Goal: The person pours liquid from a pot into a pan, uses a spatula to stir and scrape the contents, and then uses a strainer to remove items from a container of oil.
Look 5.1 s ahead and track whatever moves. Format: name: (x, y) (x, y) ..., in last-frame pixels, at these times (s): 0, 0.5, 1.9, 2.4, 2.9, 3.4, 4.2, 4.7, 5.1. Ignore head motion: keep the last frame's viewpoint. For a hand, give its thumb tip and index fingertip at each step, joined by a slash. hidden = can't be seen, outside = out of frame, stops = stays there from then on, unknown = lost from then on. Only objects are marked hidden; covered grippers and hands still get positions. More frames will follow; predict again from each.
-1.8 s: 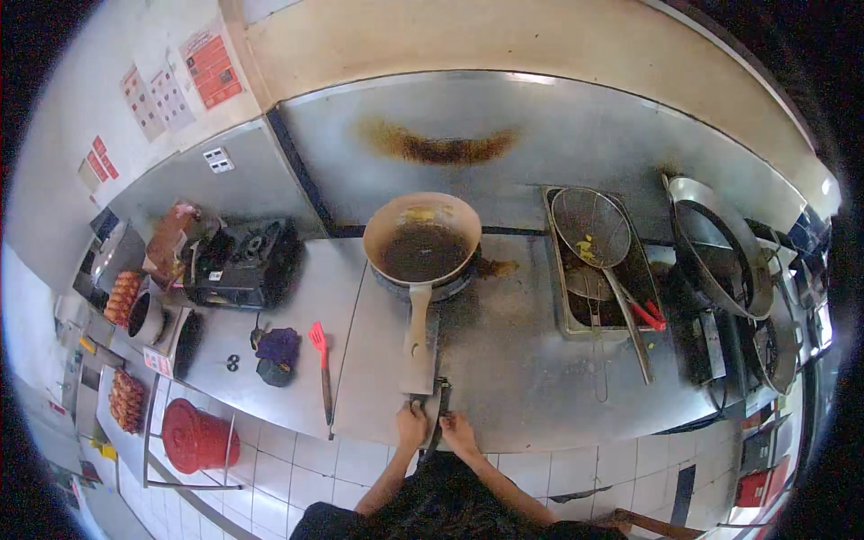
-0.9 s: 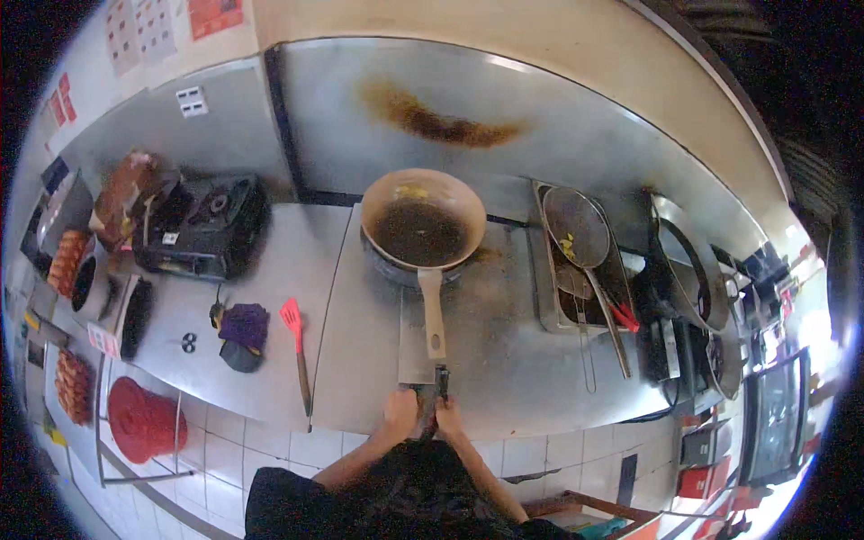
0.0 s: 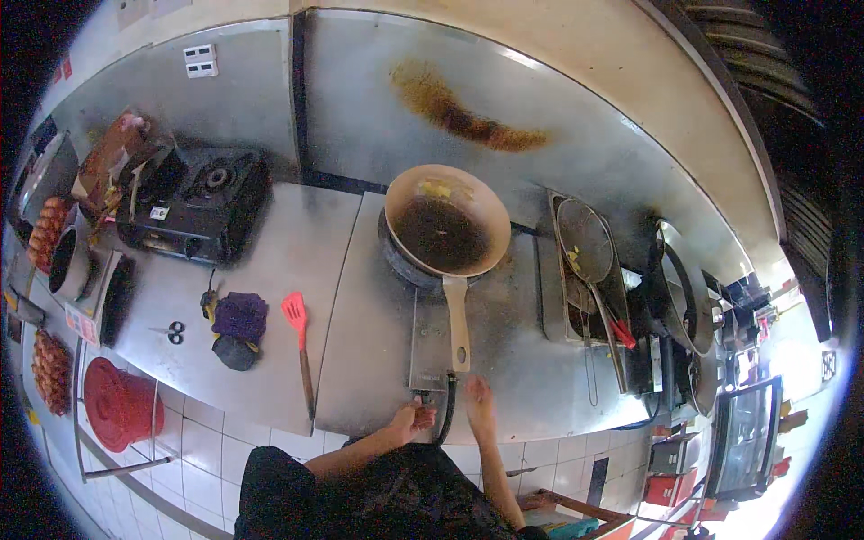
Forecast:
beige frying pan: (447, 221) (449, 224) (522, 244) stops
large mesh strainer: (585, 242) (585, 242) (607, 254) (615, 259) (614, 256) (618, 269) (622, 273) (626, 271) (628, 278)
small mesh skimmer: (581, 293) (581, 293) (596, 292) (579, 292) (610, 270) (613, 246) (615, 292) (619, 267) (616, 249)
left hand: (418, 397)/(432, 406) (419, 396)/(430, 403) (572, 350)/(573, 368) (549, 372)/(539, 390) (580, 352)/(571, 371) (597, 341)/(593, 362) (592, 345)/(586, 367) (594, 336)/(589, 357) (591, 332)/(585, 354)
right hand: (470, 384)/(469, 381) (465, 331)/(447, 335) (588, 371)/(587, 372) (569, 397)/(573, 392) (569, 400)/(576, 393) (562, 411)/(568, 407) stops

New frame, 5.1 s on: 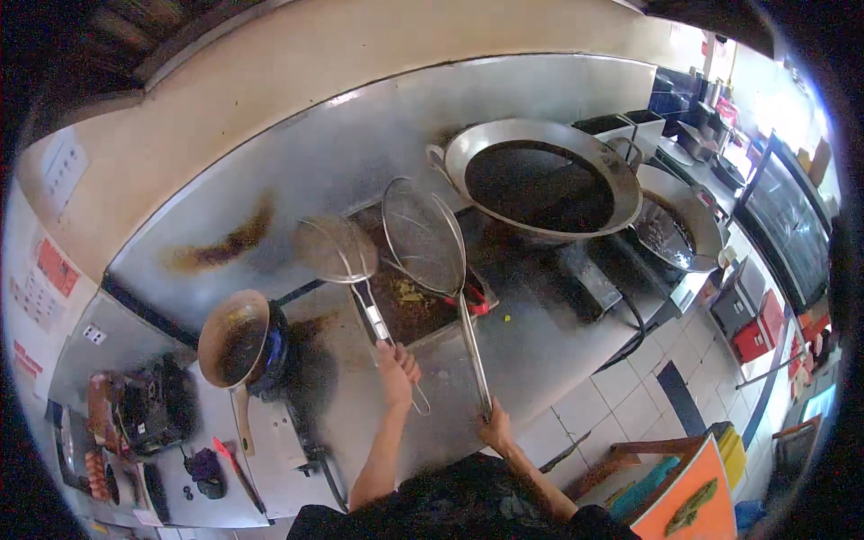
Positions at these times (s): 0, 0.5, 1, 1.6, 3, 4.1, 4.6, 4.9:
beige frying pan: (234, 339) (234, 339) (234, 339) (234, 339) (214, 356) (210, 366) (215, 352) (208, 355)
large mesh strainer: (424, 238) (404, 245) (414, 249) (395, 242) (371, 244) stops
small mesh skimmer: (336, 250) (366, 259) (366, 280) (362, 251) (369, 247) stops
left hand: (387, 343)/(405, 365) (397, 357)/(413, 377) (396, 359)/(407, 384) (385, 354)/(379, 353) (325, 515)/(326, 510) (325, 529)/(330, 527) (349, 532)/(351, 531) (348, 535)/(352, 536)
right hand: (478, 415)/(485, 405) (474, 421)/(482, 411) (478, 418)/(483, 412) (443, 369)/(442, 376) (265, 417)/(270, 425) (245, 397)/(250, 402) (256, 407)/(267, 411) (268, 402)/(276, 411)

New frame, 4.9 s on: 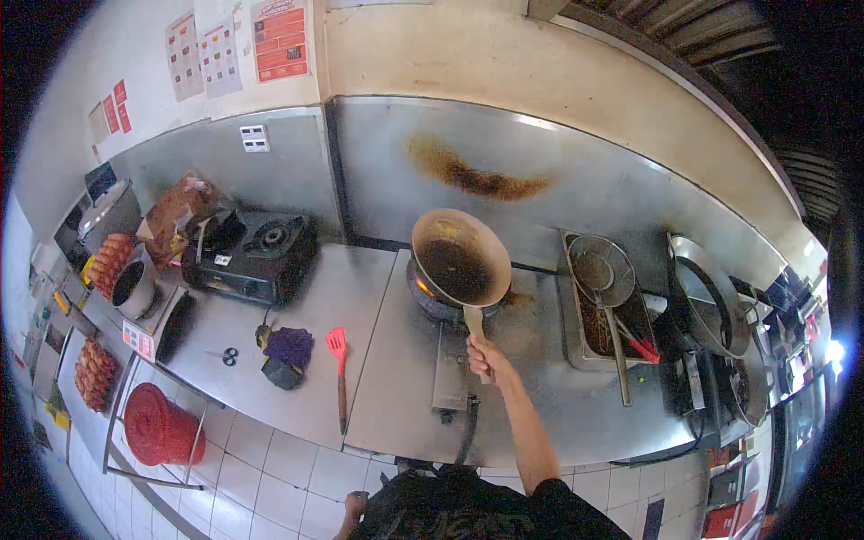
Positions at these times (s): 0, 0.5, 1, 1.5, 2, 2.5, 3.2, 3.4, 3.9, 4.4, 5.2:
beige frying pan: (460, 258) (461, 261) (462, 260) (457, 257) (459, 254) (460, 257) (463, 257) (457, 260) (466, 265) (475, 258) (483, 260)
right hand: (480, 337)/(477, 348) (488, 331)/(480, 339) (460, 329)/(454, 343) (461, 346)/(466, 336) (479, 342)/(483, 338) (468, 345)/(477, 343) (460, 342)/(470, 349) (458, 333)/(463, 343) (459, 331)/(463, 338) (464, 339)/(473, 344) (474, 342)/(480, 350)

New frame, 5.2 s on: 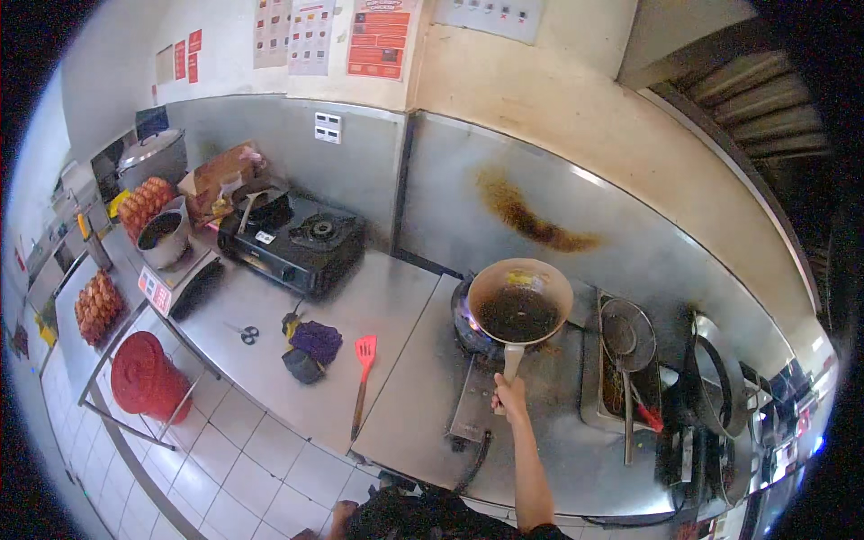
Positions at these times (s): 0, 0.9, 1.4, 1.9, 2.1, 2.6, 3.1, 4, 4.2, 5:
red slotted spatula: (362, 385) (362, 385) (362, 385) (362, 385) (362, 385) (362, 385) (362, 385) (373, 412) (375, 397) (413, 342)
left hand: (360, 502)/(360, 502) (358, 499)/(357, 502) (361, 507)/(359, 508) (359, 493)/(357, 494) (356, 493)/(354, 495) (340, 491)/(341, 495) (356, 400)/(348, 395) (375, 413)/(377, 407) (376, 406)/(377, 397) (407, 361)/(407, 349)
right hand: (500, 378)/(503, 386) (625, 336)/(607, 334) (572, 381)/(567, 398) (501, 380)/(478, 392) (494, 368)/(477, 375) (489, 370)/(476, 383) (487, 374)/(470, 383) (437, 452)/(430, 455) (447, 452)/(437, 451) (446, 455)/(452, 461)

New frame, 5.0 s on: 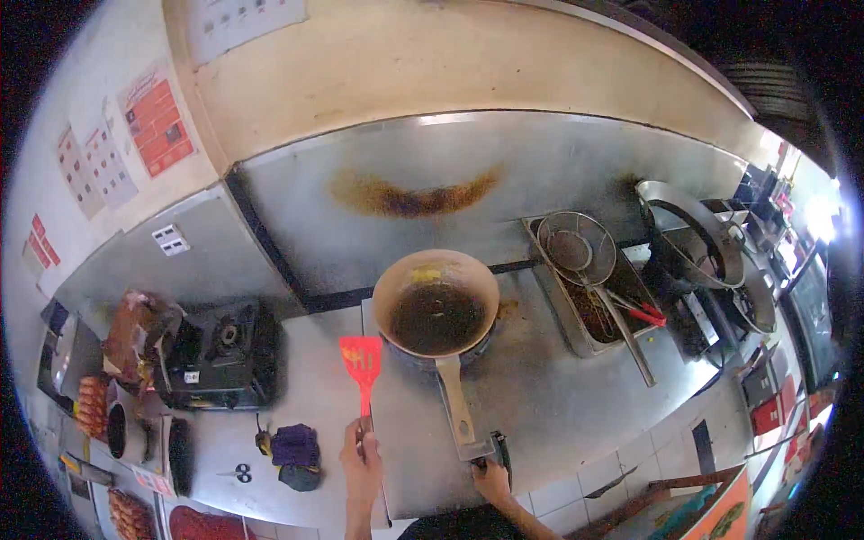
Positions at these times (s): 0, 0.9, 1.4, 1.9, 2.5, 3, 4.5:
red slotted spatula: (366, 416) (400, 352) (395, 354) (388, 344) (402, 280) (393, 261) (408, 254)
left hand: (372, 438)/(365, 424) (386, 384)/(388, 359) (380, 378)/(384, 358) (375, 367)/(379, 350) (383, 289)/(390, 283) (375, 255)/(385, 254) (385, 243)/(396, 244)
right hand: (475, 468)/(484, 468) (458, 474)/(457, 473) (460, 479)/(456, 478) (467, 486)/(472, 485) (452, 394)/(430, 406) (453, 395)/(435, 408) (458, 394)/(441, 407)

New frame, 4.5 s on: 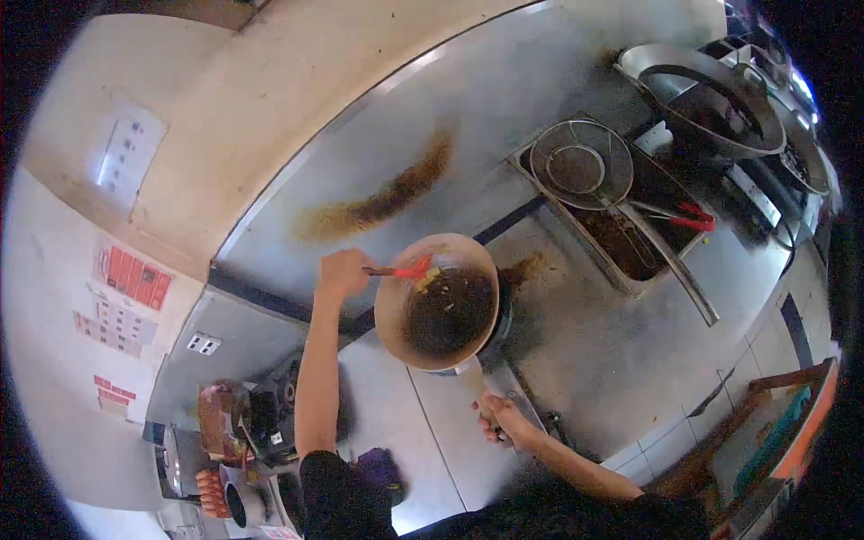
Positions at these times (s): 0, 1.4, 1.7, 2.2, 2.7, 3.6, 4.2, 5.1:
red slotted spatula: (386, 271) (378, 263) (387, 263) (400, 268) (373, 343) (395, 306) (388, 299) (405, 292)
left hand: (360, 271)/(372, 265) (353, 266)/(367, 262) (361, 264)/(374, 256) (377, 267)/(390, 261) (364, 350)/(364, 337) (403, 313)/(386, 313) (381, 311)/(377, 308) (368, 315)/(369, 309)
right hand: (487, 394)/(477, 409) (483, 398)/(474, 412) (484, 394)/(472, 410) (482, 394)/(476, 410) (495, 384)/(491, 402) (493, 387)/(490, 405) (490, 390)/(487, 406) (498, 379)/(499, 396)

